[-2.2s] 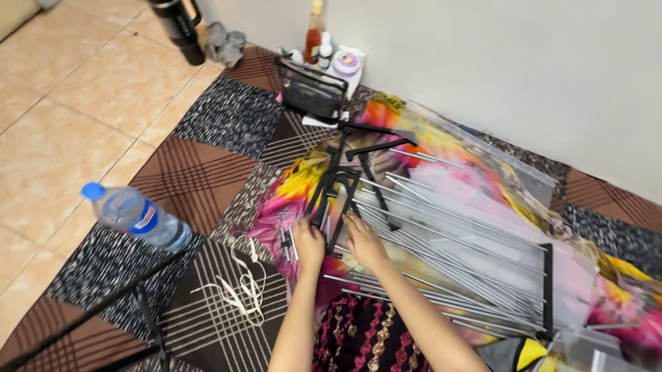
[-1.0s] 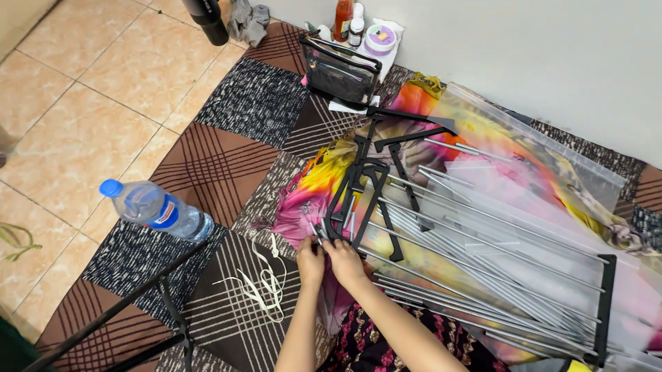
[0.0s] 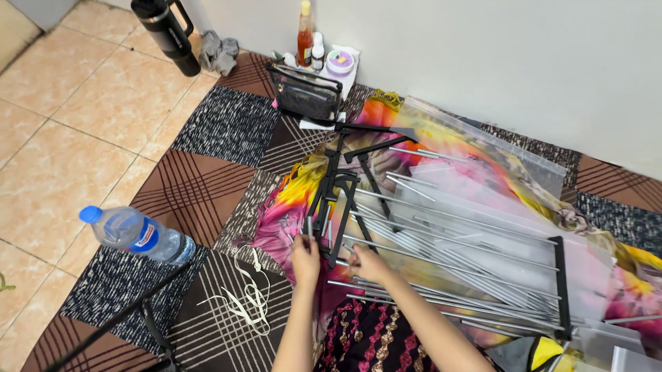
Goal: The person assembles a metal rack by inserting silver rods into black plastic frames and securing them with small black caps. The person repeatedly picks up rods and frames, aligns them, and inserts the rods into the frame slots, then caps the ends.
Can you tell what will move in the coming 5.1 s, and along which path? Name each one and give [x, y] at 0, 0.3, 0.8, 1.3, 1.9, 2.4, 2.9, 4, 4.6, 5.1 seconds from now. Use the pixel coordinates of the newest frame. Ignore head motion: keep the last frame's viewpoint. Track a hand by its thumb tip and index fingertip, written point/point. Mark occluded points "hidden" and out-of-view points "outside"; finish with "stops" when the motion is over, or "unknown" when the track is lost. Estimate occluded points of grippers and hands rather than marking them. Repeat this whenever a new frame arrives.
rack shelf of silver rods with black end frames: [452, 253] [499, 247] [552, 223] [581, 210] [557, 199] [511, 213] [509, 204] [505, 212] stops
short silver tube: [344, 263] [401, 255] outside outside outside outside outside outside outside outside
short silver tube: [309, 229] [326, 200] [414, 201] [427, 196] outside outside outside outside outside outside
left hand: [313, 239]/[310, 241] [330, 212]/[328, 206] [432, 209]/[412, 196] [459, 208]/[439, 182] outside outside outside outside outside outside
right hand: [348, 268]/[354, 257] [396, 221]/[406, 215] [660, 191]/outside outside outside outside outside outside outside outside

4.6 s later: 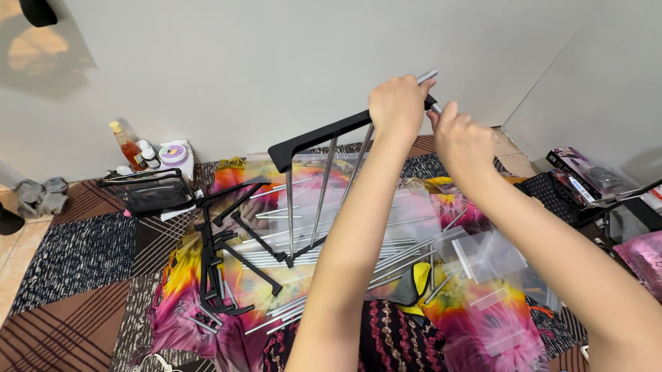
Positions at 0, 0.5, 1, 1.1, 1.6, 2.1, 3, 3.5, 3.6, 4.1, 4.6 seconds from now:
rack shelf of silver rods with black end frames: [326, 196] [326, 196] [327, 193] [327, 194] [325, 197] [321, 194] [336, 174] [336, 164] [333, 161] [321, 167] [325, 162]
short silver tube: [439, 112] [445, 121] [443, 115] [444, 113] [442, 118] [436, 103] [426, 78] [415, 73] [412, 73] [404, 69] [404, 72]
short silver tube: [425, 77] [431, 81] [431, 79] [431, 79] [427, 79] [427, 70] [426, 54] [433, 46] [389, 104] [345, 156] [336, 151]
left hand: [434, 80]/[410, 98] [439, 87]/[416, 105] [440, 83]/[417, 102] [439, 84]/[418, 103] [433, 81]/[413, 95] [425, 84]/[408, 86] [285, 101]/[304, 110] [321, 135]/[341, 148] [315, 122]/[340, 142] [316, 120]/[327, 139] [318, 123]/[326, 135]
right hand: [430, 116]/[454, 125] [440, 109]/[443, 134] [438, 120]/[460, 128] [439, 117]/[457, 130] [445, 105]/[453, 115] [433, 92]/[423, 81] [420, 82]/[434, 75] [428, 69]/[430, 75] [400, 120]/[404, 114] [346, 167]/[356, 157] [337, 162]/[358, 162]

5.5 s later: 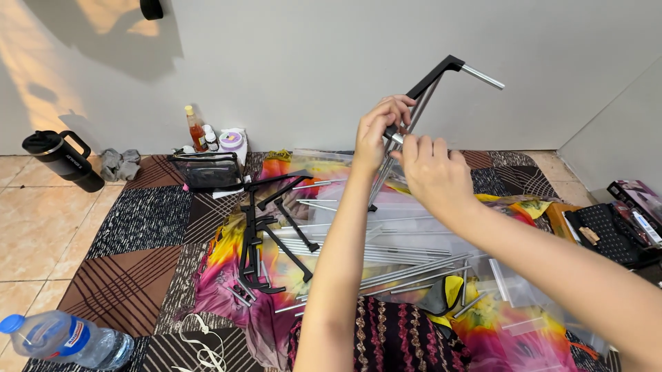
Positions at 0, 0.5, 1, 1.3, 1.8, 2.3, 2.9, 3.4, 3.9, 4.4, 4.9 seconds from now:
rack shelf of silver rods with black end frames: [388, 160] [396, 159] [384, 160] [387, 160] [384, 163] [388, 162] [385, 160] [380, 163] [367, 169] [369, 169] [375, 161]
short silver tube: [483, 77] [490, 81] [479, 76] [482, 80] [488, 80] [487, 81] [473, 70] [472, 71] [468, 66] [465, 62] [463, 59]
short silver tube: [399, 141] [401, 143] [392, 142] [394, 144] [388, 141] [398, 139] [399, 140] [397, 143] [383, 125] [406, 135] [384, 140]
left hand: [390, 116]/[395, 127] [397, 120]/[401, 131] [379, 114]/[385, 128] [383, 117]/[388, 130] [379, 115]/[385, 128] [391, 115]/[399, 125] [370, 105]/[378, 119] [366, 108]/[378, 86] [279, 199]/[278, 197] [269, 243]/[263, 239] [347, 185]/[348, 183]
right hand: [396, 152]/[419, 152] [400, 146]/[418, 159] [392, 152]/[416, 154] [389, 153]/[413, 159] [393, 135]/[404, 167] [398, 146]/[401, 140] [485, 134]/[484, 127] [397, 110]/[382, 84] [360, 114]/[350, 83] [375, 116]/[368, 85] [397, 145]/[408, 122]

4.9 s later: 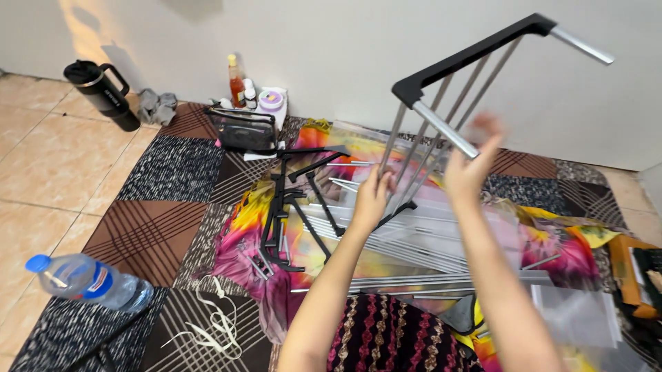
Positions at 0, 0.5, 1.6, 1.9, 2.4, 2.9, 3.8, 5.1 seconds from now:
rack shelf of silver rods with black end frames: [426, 150] [379, 176] [374, 220] [377, 221] [377, 221] [377, 221] [389, 226] [515, 170]
short silver tube: [581, 45] hidden hidden hidden hidden hidden [301, 253] hidden
short silver tube: [446, 129] [275, 178] hidden hidden hidden hidden hidden hidden
short silver tube: hidden hidden [274, 260] [274, 260] [275, 258] [332, 264] [491, 267] outside
short silver tube: hidden hidden [261, 260] [261, 260] [265, 260] [261, 266] hidden [488, 159]
left hand: [390, 173]/[391, 170] [336, 200]/[336, 198] [268, 272]/[261, 269] [275, 271]/[270, 273] [274, 273]/[271, 272] [269, 271]/[267, 270] [405, 253]/[401, 241] [503, 162]/[480, 144]
right hand: [462, 139]/[484, 114] [384, 200]/[383, 193] [315, 264]/[306, 259] [289, 279]/[281, 268] [292, 275]/[286, 263] [346, 258]/[340, 255] [497, 263]/[484, 264] [631, 62]/outside

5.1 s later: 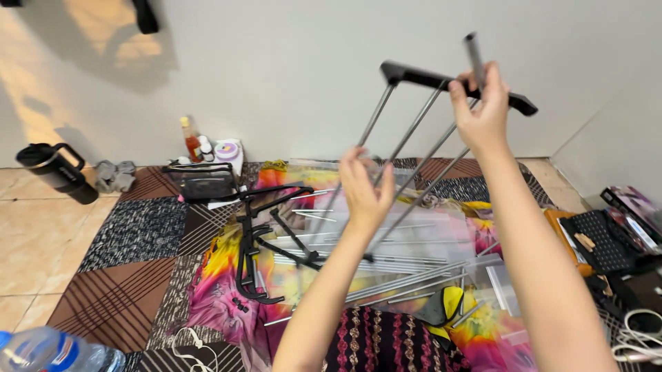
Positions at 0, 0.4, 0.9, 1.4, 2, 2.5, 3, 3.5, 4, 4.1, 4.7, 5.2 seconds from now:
rack shelf of silver rods with black end frames: [398, 170] [380, 155] [370, 144] [361, 161] [366, 156] [365, 153] [370, 155] [370, 163] [373, 167] [375, 166] [377, 173] [360, 182]
short silver tube: hidden hidden hidden hidden [369, 225] [366, 219] [367, 219] [368, 230] [369, 230] [373, 231] [375, 230] [391, 243]
short silver tube: hidden hidden hidden hidden hidden hidden [309, 202] [306, 210] [308, 211] [312, 209] [314, 210] [333, 290]
short silver tube: [476, 62] [423, 59] [413, 121] [399, 135] [388, 142] [385, 143] [387, 152] [386, 152] [378, 151] [379, 148] [408, 171] [326, 169]
short silver tube: [369, 165] [338, 102] [328, 86] [340, 99] [340, 101] [345, 102] [348, 110] [348, 111] [349, 115] [348, 113] [359, 121] [484, 49]
left hand: [390, 167]/[370, 157] [352, 101]/[365, 122] [340, 85]/[350, 96] [357, 102]/[358, 115] [354, 109]/[356, 117] [358, 110]/[361, 117] [360, 119]/[362, 126] [361, 118]/[364, 126] [363, 123]/[366, 129] [362, 123]/[365, 128] [372, 131]/[375, 121] [299, 123]/[326, 114]
right hand: [450, 81]/[472, 82] [436, 74]/[430, 76] [422, 129]/[430, 123] [405, 144]/[413, 137] [399, 154]/[409, 146] [397, 158]/[407, 145] [381, 159]/[403, 160] [385, 164]/[408, 163] [370, 153]/[392, 165] [376, 146]/[396, 178] [360, 113]/[367, 110] [456, 49]/[463, 48]

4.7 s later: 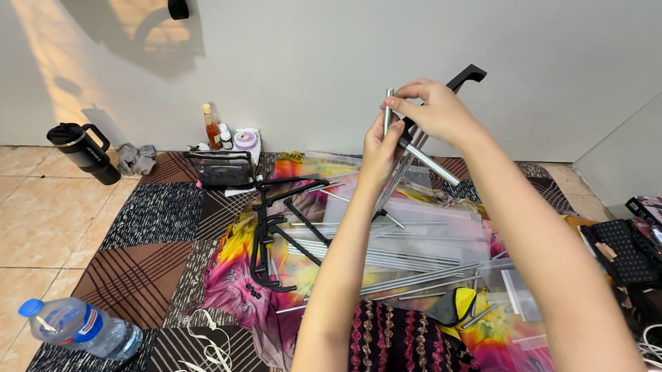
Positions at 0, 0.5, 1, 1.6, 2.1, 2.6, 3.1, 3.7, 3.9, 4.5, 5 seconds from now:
rack shelf of silver rods with black end frames: [401, 163] [385, 171] [377, 165] [375, 172] [381, 179] [380, 177] [382, 181] stops
short silver tube: [394, 220] [410, 233] [416, 244] [396, 241] [399, 242] [401, 238] [399, 239] [402, 241] hidden hidden hidden
short silver tube: [335, 196] [350, 273] [341, 256] hidden hidden hidden hidden hidden hidden hidden [329, 257]
short silver tube: [431, 164] [351, 157] [293, 134] [306, 140] [332, 144] [329, 143] [342, 156] [348, 160] [349, 156] [357, 167] [356, 160]
short silver tube: [388, 112] [520, 46] [457, 95] [459, 114] [497, 118] [491, 116] [497, 118] [500, 123] [503, 121] [511, 127] [501, 118]
left hand: [399, 123]/[402, 113] [329, 109]/[355, 103] [281, 123]/[279, 113] [451, 80]/[417, 94] [480, 88]/[435, 105] [453, 73]/[437, 96] [464, 84]/[445, 109] [467, 86]/[452, 110] [467, 81]/[453, 106] [474, 90]/[460, 114] [471, 88]/[456, 113]
right hand: [390, 103]/[396, 102] [491, 45]/[498, 45] [444, 94]/[440, 97] [452, 118]/[461, 105] [496, 126]/[506, 117] [488, 129]/[500, 118] [494, 121]/[502, 129] [506, 119]/[500, 136] [499, 133]/[519, 140] [511, 116]/[511, 147] [499, 118]/[512, 142]

